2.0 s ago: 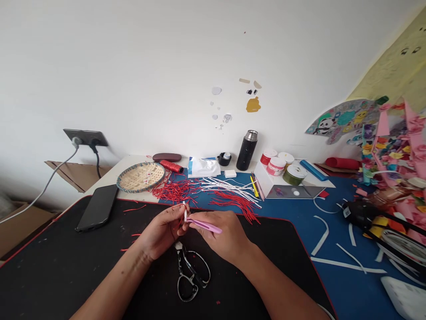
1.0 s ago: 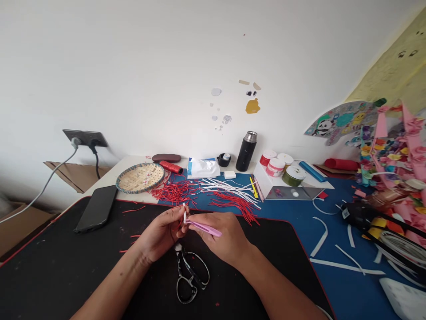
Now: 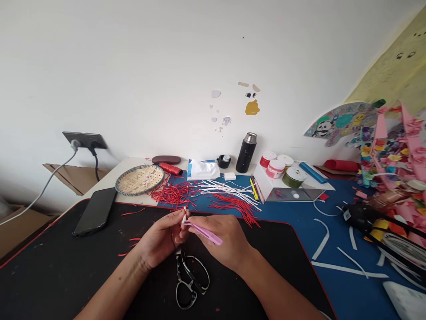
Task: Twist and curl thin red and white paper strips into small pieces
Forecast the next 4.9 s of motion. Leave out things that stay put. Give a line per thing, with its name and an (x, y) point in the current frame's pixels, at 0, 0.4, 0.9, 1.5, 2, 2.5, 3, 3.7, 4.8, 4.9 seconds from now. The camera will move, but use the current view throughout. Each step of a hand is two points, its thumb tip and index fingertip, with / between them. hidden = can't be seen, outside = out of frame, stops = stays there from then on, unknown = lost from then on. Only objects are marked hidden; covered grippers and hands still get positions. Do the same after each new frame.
pink tweezers: (205, 233) (204, 234) (205, 236) (205, 239) (205, 236) (207, 218) (204, 216) (193, 204) (183, 225) (185, 224)
small white paper strip piece with red strand: (184, 219) (185, 219) (185, 220) (185, 220) (184, 220) (183, 221) (182, 219) (176, 212) stops
left hand: (186, 214)/(189, 215) (187, 214)/(189, 215) (187, 214)/(189, 217) (187, 215)/(190, 216) (187, 215)/(189, 218) (187, 217)/(186, 224) (187, 220)/(184, 228) (186, 217)/(182, 218) (182, 211)/(183, 215) (182, 210)/(184, 214)
right hand: (190, 229)/(184, 224) (190, 229)/(186, 224) (189, 231)/(182, 226) (189, 232)/(185, 226) (187, 233)/(183, 229) (185, 227)/(184, 239) (184, 223)/(191, 234) (193, 218)/(190, 213) (185, 226)/(175, 231) (185, 226)/(175, 233)

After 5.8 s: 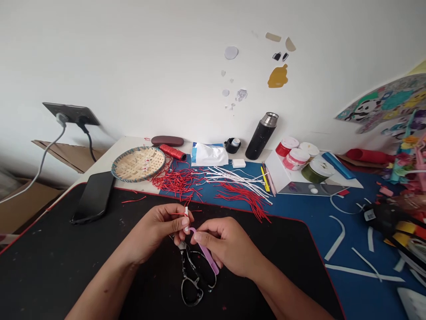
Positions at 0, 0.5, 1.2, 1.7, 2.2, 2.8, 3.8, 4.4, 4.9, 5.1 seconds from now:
pink tweezers: (206, 252) (208, 256) (209, 257) (204, 236) (208, 222) (211, 213) (201, 213) (196, 222) (204, 240) (205, 243)
small white paper strip piece with red strand: (186, 220) (187, 221) (187, 220) (187, 214) (191, 217) (194, 224) (189, 217) (190, 215) stops
left hand: (194, 219)/(192, 222) (194, 222)/(193, 225) (196, 224)/(196, 223) (194, 216)/(195, 213) (198, 218)/(198, 221) (199, 228)/(198, 226) (194, 218)/(192, 218) (194, 216)/(194, 216) (198, 218)/(196, 217) (200, 218)/(197, 219)
right hand: (193, 235)/(190, 247) (191, 236)/(194, 247) (193, 224)/(193, 245) (197, 232)/(187, 221) (199, 225)/(192, 230) (198, 221)/(202, 231) (200, 221)/(197, 211) (197, 223)/(193, 233) (197, 227)/(196, 240) (198, 228)/(200, 242)

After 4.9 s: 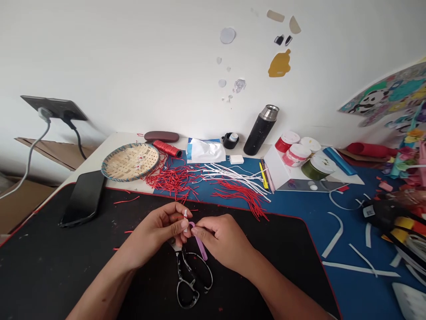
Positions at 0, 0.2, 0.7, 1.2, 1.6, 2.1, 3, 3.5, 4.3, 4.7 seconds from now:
pink tweezers: (200, 243) (201, 245) (200, 242) (201, 231) (198, 237) (193, 245) (207, 214) (205, 222) (204, 223) (206, 220)
small white paper strip piece with red strand: (186, 219) (187, 220) (186, 217) (178, 208) (180, 210) (183, 216) (188, 221) stops
left hand: (192, 221)/(191, 219) (194, 221)/(192, 221) (192, 218)/(190, 216) (183, 209)/(181, 206) (185, 212)/(186, 209) (187, 215)/(187, 215) (194, 221)/(190, 220) (196, 221)/(190, 221) (198, 220)/(190, 219) (192, 216)/(186, 216)
right hand: (192, 229)/(191, 242) (193, 230)/(195, 244) (193, 226)/(190, 238) (196, 223)/(194, 234) (193, 226)/(195, 238) (187, 233)/(193, 242) (194, 220)/(195, 220) (194, 227)/(197, 230) (196, 225)/(197, 228) (194, 223)/(194, 223)

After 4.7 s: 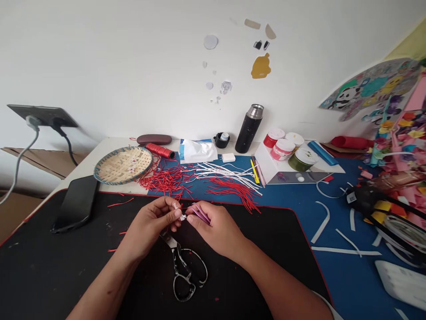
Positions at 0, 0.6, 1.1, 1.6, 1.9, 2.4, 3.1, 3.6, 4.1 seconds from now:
right hand: (188, 218)/(188, 218) (191, 219)/(193, 222) (188, 219)/(189, 221) (189, 224)/(193, 228) (190, 224)/(192, 226) (196, 220)/(196, 221) (190, 215)/(193, 224) (186, 219)/(190, 225) (186, 220)/(189, 225)

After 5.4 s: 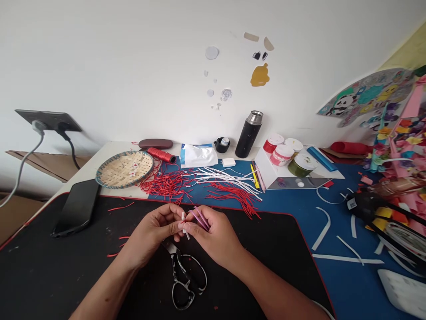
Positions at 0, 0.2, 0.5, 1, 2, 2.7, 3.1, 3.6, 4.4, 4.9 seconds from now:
pink tweezers: (200, 220) (202, 218) (202, 217) (202, 216) (202, 215) (204, 213) (202, 218) (201, 217) (191, 224) (189, 229)
small white paper strip piece with red strand: (185, 226) (186, 228) (186, 229) (183, 227) (184, 230) (185, 224) (188, 223) (184, 222) (177, 213) (179, 216)
left hand: (189, 222)/(185, 220) (190, 226)/(184, 223) (188, 226)/(185, 220) (184, 222)/(181, 222) (187, 225)/(184, 223) (188, 226)/(184, 221) (191, 224)/(189, 215) (188, 222)/(188, 213) (178, 213)/(174, 206) (181, 214)/(176, 210)
right hand: (183, 224)/(187, 223) (185, 221)/(187, 224) (188, 218)/(189, 223) (188, 218)/(189, 222) (187, 219)/(188, 223) (189, 216)/(190, 219) (184, 225)/(190, 215) (190, 219)/(192, 224) (182, 231)/(194, 246) (181, 237)/(192, 250)

